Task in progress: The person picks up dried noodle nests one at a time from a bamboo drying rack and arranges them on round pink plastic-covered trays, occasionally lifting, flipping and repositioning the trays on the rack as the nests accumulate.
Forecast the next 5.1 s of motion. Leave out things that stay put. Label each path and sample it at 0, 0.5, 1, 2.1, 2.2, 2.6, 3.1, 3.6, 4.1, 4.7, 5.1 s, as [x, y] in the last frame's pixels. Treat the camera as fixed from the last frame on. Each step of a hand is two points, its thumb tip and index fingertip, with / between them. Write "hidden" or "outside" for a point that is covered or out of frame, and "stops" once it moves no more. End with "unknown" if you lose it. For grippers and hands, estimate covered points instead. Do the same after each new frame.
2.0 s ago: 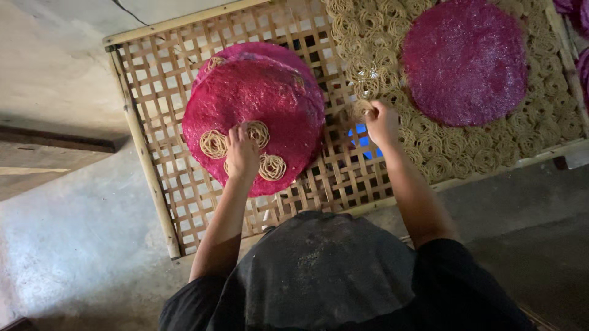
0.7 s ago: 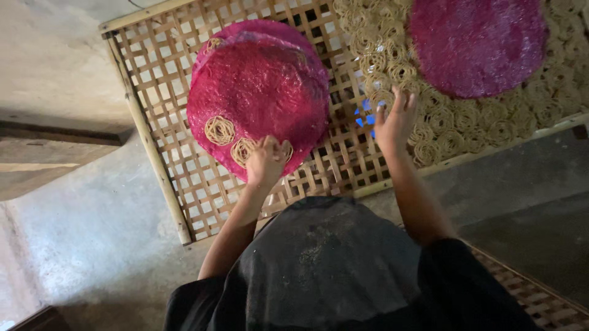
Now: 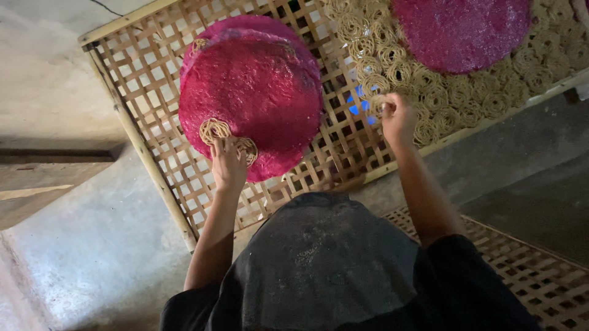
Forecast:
red-pink round plastic tray: [249, 107] [249, 107] [249, 107] [261, 112] [258, 110] [278, 106] [428, 5] [463, 4] stops
pink round plastic tray with orange streak: hidden hidden hidden [268, 92] [268, 92] [268, 92] [268, 92] [268, 92] [242, 97] [252, 97] [251, 101]
dried noodle nest: [244, 150] [310, 157] [395, 123] [390, 122] [390, 122] hidden hidden hidden hidden hidden hidden
dried noodle nest: [214, 131] [214, 131] [214, 131] [385, 144] [389, 144] [392, 143] [397, 143] hidden hidden hidden hidden
dried noodle nest: hidden hidden hidden hidden hidden hidden [280, 60] [280, 60] [281, 59] outside outside
left hand: [243, 155]/[235, 140] [307, 173]/[301, 158] [211, 149]/[188, 139] [210, 146]/[203, 133] [210, 144]/[201, 132] [259, 133]/[257, 119] [328, 115]/[318, 102] [218, 137]/[201, 128] [195, 102]/[178, 87] [200, 105]/[189, 99] [190, 109]/[186, 110]
right hand: [384, 104]/[387, 94] [326, 152]/[314, 158] [397, 124]/[402, 114] [394, 143]/[394, 138] [398, 144]/[402, 138] [386, 124]/[391, 112] outside [355, 45]/[354, 27] [284, 71]/[282, 63] outside outside

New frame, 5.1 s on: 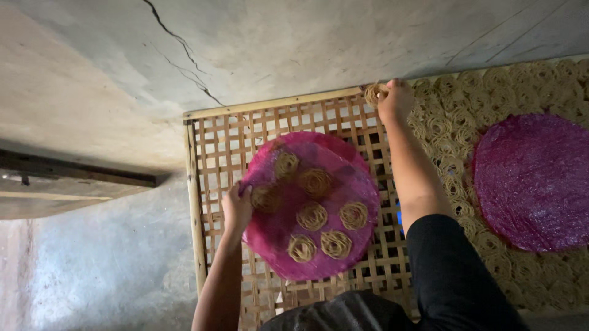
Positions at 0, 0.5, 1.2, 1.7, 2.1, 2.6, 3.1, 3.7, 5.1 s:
pink round plastic tray with orange streak: [310, 210] [288, 205] stops
dried noodle nest: [316, 182] [296, 180] [374, 116] [378, 114] [381, 112] [381, 112] [381, 112] [381, 112] hidden
dried noodle nest: [286, 165] [286, 165] [286, 165] [271, 156] [351, 146] [386, 131] stops
dried noodle nest: [353, 215] [353, 215] [353, 215] [353, 215] [353, 215] [332, 213] [379, 162] [392, 148] [392, 148]
dried noodle nest: [312, 216] [312, 216] [312, 216] [312, 216] [312, 216] [312, 216] [312, 216] [296, 205] [395, 164]
dried noodle nest: [336, 244] [336, 244] [336, 244] [336, 244] [336, 244] [336, 244] [336, 244] [336, 244] [391, 189]
left hand: [249, 186]/[244, 185] [292, 177]/[282, 162] [267, 166]/[259, 157] [277, 157]/[273, 156] [331, 195]/[322, 173] [329, 212]/[326, 206] [307, 205]/[294, 184] [302, 202]/[298, 201] [269, 241]/[261, 223]
right hand: [380, 87]/[390, 81] [323, 166]/[324, 164] [371, 108]/[378, 101] [374, 112]/[380, 96] [352, 137]/[352, 134] [390, 133]/[392, 118] [382, 159]/[379, 148] [361, 178]/[362, 173] [396, 185]/[394, 177]

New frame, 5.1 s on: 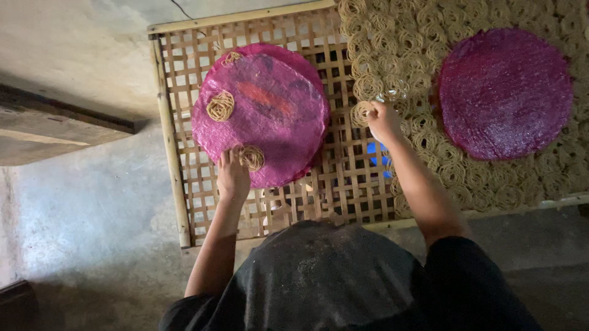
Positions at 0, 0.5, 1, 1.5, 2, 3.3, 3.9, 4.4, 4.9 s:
pink round plastic tray with orange streak: [259, 120] [259, 120] [259, 120] [259, 120] [259, 120] [314, 128] [260, 129] [261, 132] [392, 108]
dried noodle nest: [251, 158] [254, 156] [365, 135] hidden hidden hidden hidden hidden hidden
dried noodle nest: [220, 106] [220, 106] [220, 106] [223, 104] [233, 98] [329, 158] [374, 163] [374, 152] [373, 152]
left hand: [245, 164]/[237, 147] [256, 154]/[246, 152] [238, 129]/[226, 117] [224, 105]/[213, 102] [300, 137]/[294, 125] [303, 145]/[287, 103] [220, 126]/[220, 117] [226, 141]/[224, 124] [314, 128]/[313, 114]
right hand: [369, 111]/[368, 103] [351, 121]/[357, 112] [369, 133]/[367, 126] [365, 126]/[371, 116] [316, 120]/[305, 121] [330, 159]/[326, 151] [378, 165]/[378, 155] [370, 149]/[379, 136] [424, 127]/[424, 123]

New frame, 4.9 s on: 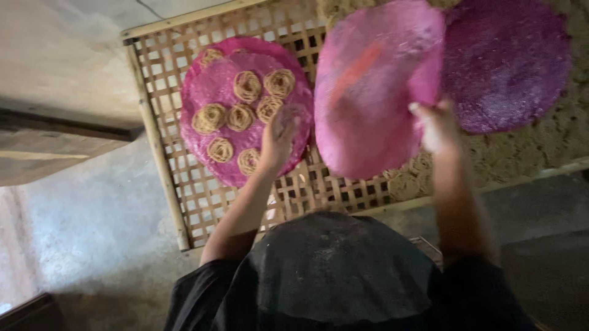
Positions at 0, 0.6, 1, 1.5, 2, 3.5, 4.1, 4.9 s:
pink round plastic tray with orange streak: [377, 89] [489, 60] [492, 74] stops
dried noodle nest: [279, 83] [279, 83] [284, 82] [365, 138] [363, 161] [363, 161] hidden hidden
dried noodle nest: [249, 162] [249, 162] [249, 162] [249, 162] [367, 158] [379, 169] hidden hidden
dried noodle nest: hidden [279, 143] [279, 143] [279, 143] [279, 143] [365, 190] hidden hidden
dried noodle nest: [270, 109] [270, 109] [270, 109] [270, 109] [270, 109] [270, 109] [270, 109] [297, 30]
left hand: [298, 118]/[297, 104] [276, 128]/[272, 114] [277, 81]/[262, 66] [310, 140]/[302, 123] [275, 135]/[273, 123] [293, 195]/[293, 180] [259, 186]/[259, 173] [251, 123]/[247, 111]
right hand: [412, 106]/[413, 102] [545, 66]/[580, 68] [405, 125]/[408, 110] [376, 127]/[374, 118] [373, 152]/[376, 141] [373, 187]/[366, 182] [358, 165]/[366, 156] [305, 26]/[305, 27]

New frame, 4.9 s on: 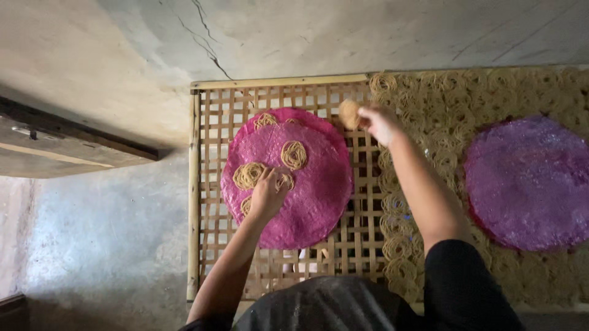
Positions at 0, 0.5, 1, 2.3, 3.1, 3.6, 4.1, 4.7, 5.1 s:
light pink round plastic tray: [287, 186] [287, 186] [287, 186] [287, 186] [288, 189] [280, 191] [279, 190] [280, 176] [280, 177]
dried noodle nest: [350, 114] [356, 86] stops
dried noodle nest: [294, 154] [294, 154] [334, 137] [363, 103] stops
dried noodle nest: [284, 181] [284, 181] [284, 181] [353, 129] [364, 122] stops
dried noodle nest: [250, 175] [250, 175] [250, 175] [250, 175] [250, 178] [330, 143] [366, 138] stops
dried noodle nest: [240, 180] [240, 180] [240, 180] [240, 180] [240, 180] [240, 180] [240, 180] [350, 159] [367, 157]
left hand: [286, 184]/[285, 172] [287, 163]/[276, 149] [326, 151]/[320, 141] [245, 185]/[223, 177] [240, 185]/[228, 178] [234, 176]/[229, 173] [237, 174]/[239, 170] [233, 157]/[236, 153] [230, 190]/[229, 187]
right hand: [356, 110]/[355, 110] [362, 76]/[364, 69] [329, 137]/[326, 143] [353, 121]/[350, 115] [257, 190]/[258, 176] [346, 135]/[338, 140] [370, 132]/[379, 119] [353, 160]/[353, 155] [368, 154]/[380, 143]

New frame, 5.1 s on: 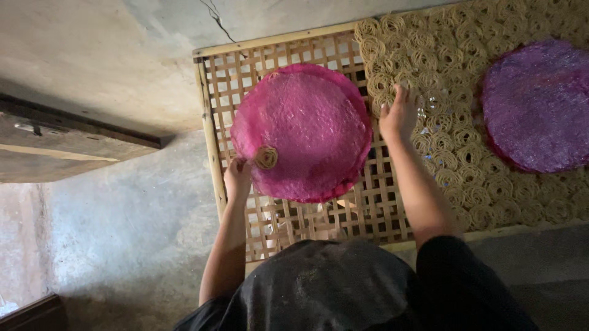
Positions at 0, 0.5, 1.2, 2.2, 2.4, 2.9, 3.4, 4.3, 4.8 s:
light pink round plastic tray: [300, 134] [302, 130] [326, 133] [541, 134] stops
magenta round plastic tray: [308, 71] [308, 71] [308, 71] [305, 130] [306, 128] [279, 137] stops
dried noodle nest: [266, 157] [344, 133] [386, 125] [386, 125] [386, 125] hidden hidden hidden hidden
dried noodle nest: hidden hidden [354, 127] [344, 127] [346, 122] [395, 140] [392, 145] stops
dried noodle nest: hidden hidden hidden [327, 153] [327, 153] [327, 153] [293, 165] [390, 168] [392, 168]
dried noodle nest: hidden hidden hidden [302, 117] [302, 117] [302, 117] [302, 117] [280, 127] [374, 190]
left hand: [247, 160]/[245, 157] [257, 150]/[261, 147] [302, 146]/[308, 148] [256, 153]/[242, 151] [257, 154]/[248, 152] [288, 163]/[288, 146] [297, 171]/[295, 165] [281, 119]/[274, 122] [267, 175]/[259, 158]
right hand: [382, 103]/[394, 89] [347, 133]/[345, 130] [338, 151]/[336, 126] [335, 136]/[344, 128] [341, 125]/[344, 124] [401, 136]/[400, 132] [366, 156]/[373, 153] [397, 164]/[403, 151] [378, 189]/[378, 181]

